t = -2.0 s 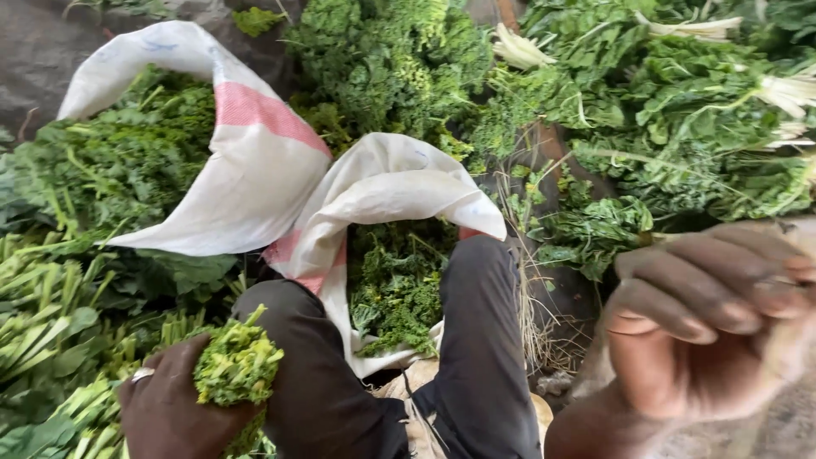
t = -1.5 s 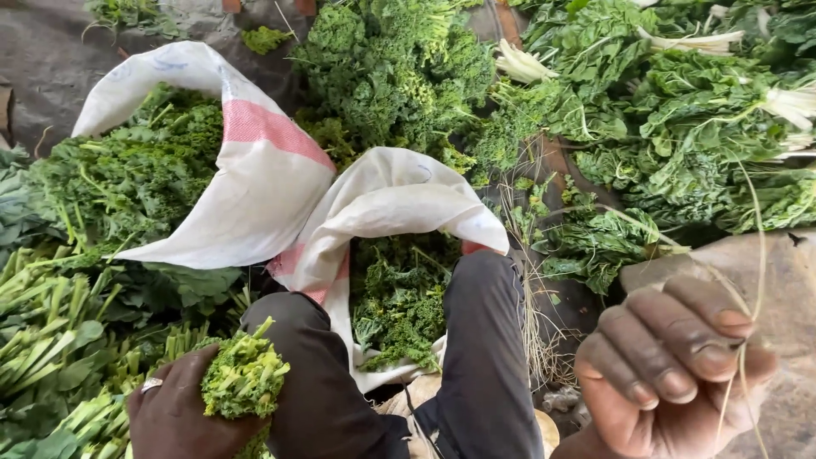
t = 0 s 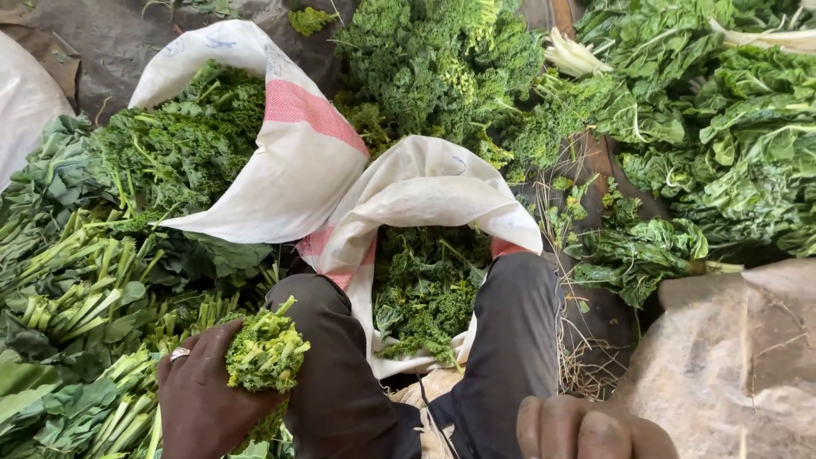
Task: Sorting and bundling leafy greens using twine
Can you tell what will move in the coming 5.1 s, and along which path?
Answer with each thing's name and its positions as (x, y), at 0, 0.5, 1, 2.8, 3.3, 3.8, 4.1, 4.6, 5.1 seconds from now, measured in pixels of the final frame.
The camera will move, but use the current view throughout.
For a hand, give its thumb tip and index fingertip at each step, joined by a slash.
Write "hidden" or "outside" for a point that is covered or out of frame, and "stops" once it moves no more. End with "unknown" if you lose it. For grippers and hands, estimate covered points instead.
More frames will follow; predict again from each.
bunch of curly kale: (265, 354) (266, 350) (264, 360) (261, 357) (263, 359) (264, 355) (266, 358) (302, 334) (339, 303)
strand of pale twine: hidden hidden (596, 410) hidden hidden (510, 394) (611, 425) (505, 213) (438, 263)
left hand: (282, 399)/(241, 327) (284, 388)/(245, 322) (281, 394)/(243, 327) (283, 402)/(239, 326) (286, 392)/(241, 325) (281, 399)/(246, 323) (284, 405)/(247, 325) (306, 377)/(280, 306) (348, 333)/(298, 259)

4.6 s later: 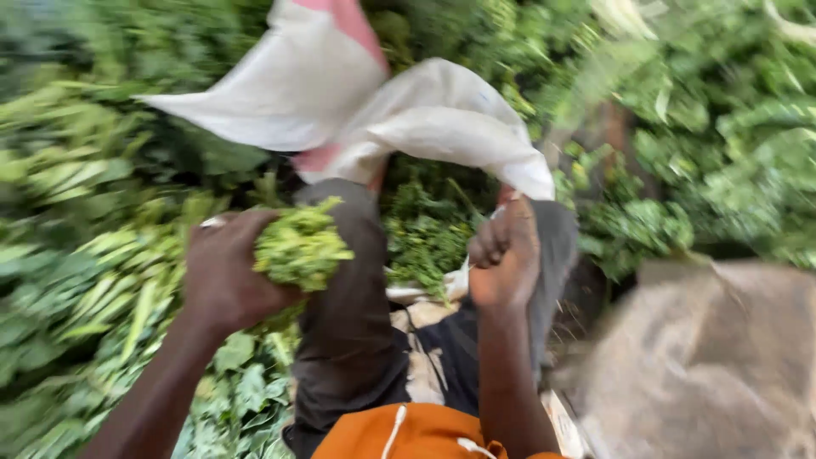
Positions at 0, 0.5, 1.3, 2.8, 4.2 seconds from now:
bunch of curly kale: (300, 250) (349, 220) (331, 215) (346, 246) (241, 204)
strand of pale twine: (542, 153) (459, 196) (345, 256) (273, 162) (323, 217)
left hand: (299, 294)/(279, 216) (354, 254)/(310, 164) (293, 210)/(279, 163) (337, 274)/(304, 193) (252, 243)/(193, 176)
right hand: (512, 214)/(508, 206) (347, 214)/(335, 207) (362, 277)/(346, 270) (248, 110)/(246, 114) (367, 223)/(357, 221)

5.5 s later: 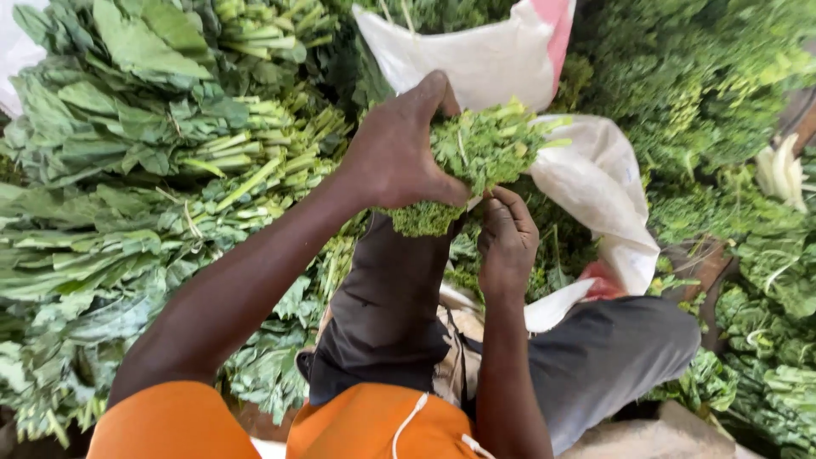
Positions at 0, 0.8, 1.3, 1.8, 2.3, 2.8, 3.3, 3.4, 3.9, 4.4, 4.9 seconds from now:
bunch of curly kale: (478, 156) (514, 194) (504, 190) (488, 187) (468, 228) (468, 239) (470, 242) (471, 241) (478, 249) (490, 231) (500, 235)
strand of pale twine: (479, 198) (514, 217) (473, 248) (458, 217) (472, 226) (477, 197) (493, 232) (499, 236) (501, 243) (503, 278) (523, 266)
left hand: (458, 193)/(444, 114) (473, 231)/(502, 154) (456, 186)/(484, 150) (457, 259)/(488, 181) (459, 216)/(499, 184) (471, 215)/(483, 74) (465, 217)/(512, 95) (469, 221)/(524, 113) (484, 232)/(497, 230) (491, 261)/(494, 261) (492, 284)/(502, 275)
right hand: (493, 206)/(483, 194) (531, 214)/(514, 217) (486, 279)/(472, 276) (495, 234)/(475, 234) (494, 239)/(472, 233) (496, 229)/(480, 227) (496, 232)/(479, 231) (498, 232)/(480, 234) (502, 236)/(488, 235) (500, 259)/(485, 266) (528, 290)/(529, 286)

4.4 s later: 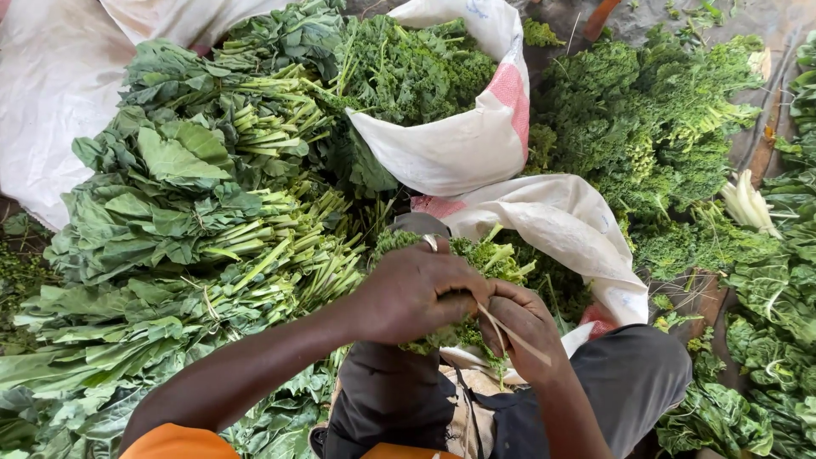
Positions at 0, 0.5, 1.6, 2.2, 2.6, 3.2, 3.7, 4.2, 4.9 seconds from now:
bunch of curly kale: (469, 274) (480, 278) (488, 291) (502, 292) (500, 282) (507, 287) (506, 307) (467, 281) (457, 266)
strand of pale twine: (490, 316) (504, 303) (493, 310) (492, 324) (479, 325) (481, 331) (467, 313) (445, 268) (443, 252)
left hand: (474, 300)/(476, 300) (480, 323)/(486, 312) (485, 303)/(489, 301) (490, 311)/(486, 308) (485, 312)/(489, 304) (478, 321)/(487, 318) (483, 316)/(486, 315) (452, 265)/(449, 258) (427, 294)/(424, 290)
right hand: (487, 300)/(475, 308) (512, 324)/(514, 321) (496, 314)/(501, 302) (493, 334)/(484, 325) (481, 329)/(483, 324) (497, 336)/(495, 351) (489, 353)/(492, 362) (477, 337)/(469, 348) (472, 317)/(464, 333)

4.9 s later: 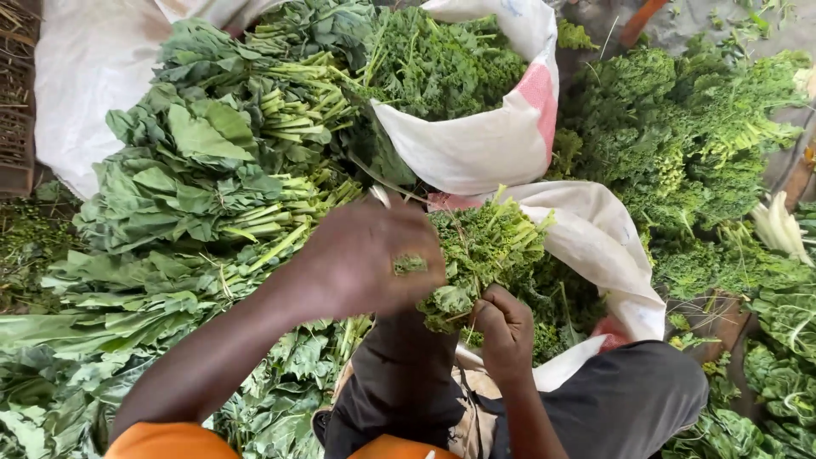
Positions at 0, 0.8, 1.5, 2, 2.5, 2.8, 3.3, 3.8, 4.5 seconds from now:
bunch of curly kale: (474, 258) (462, 263) (470, 263) (464, 271) (464, 270) (465, 270) (466, 271) stops
strand of pale twine: (462, 242) (468, 250) (473, 263) (479, 284) (479, 280) (481, 282) (481, 282) (484, 274) (484, 273)
left hand: (441, 279)/(439, 276) (457, 210)/(442, 204) (427, 219)/(428, 222) (493, 229)/(513, 232) (477, 252)/(499, 248) (479, 246)/(502, 246) (481, 256)/(490, 245) (474, 256)/(481, 241) (470, 265)/(479, 248)

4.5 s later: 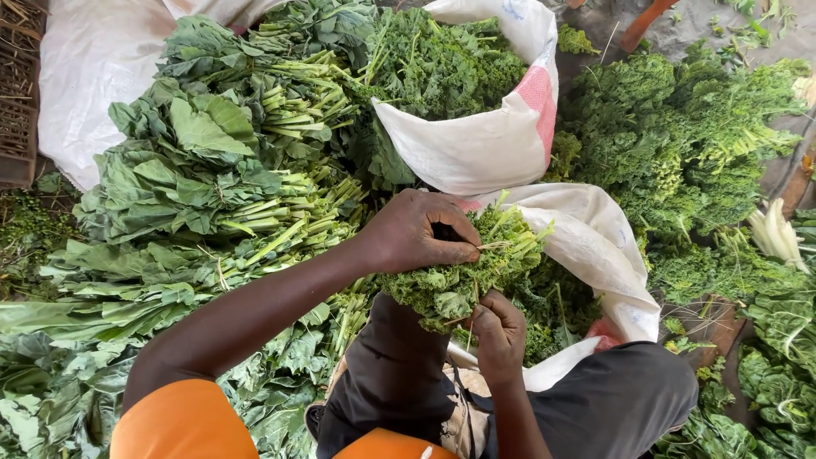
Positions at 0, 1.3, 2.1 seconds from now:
bunch of curly kale: (464, 272) (471, 285) (467, 288)
strand of pale twine: (478, 270) (493, 291) (510, 271)
left hand: (464, 261)/(473, 245) (474, 261)/(467, 254) (485, 262)/(479, 254)
right hand: (480, 314)/(472, 326) (504, 311)/(511, 295) (500, 277)/(507, 270)

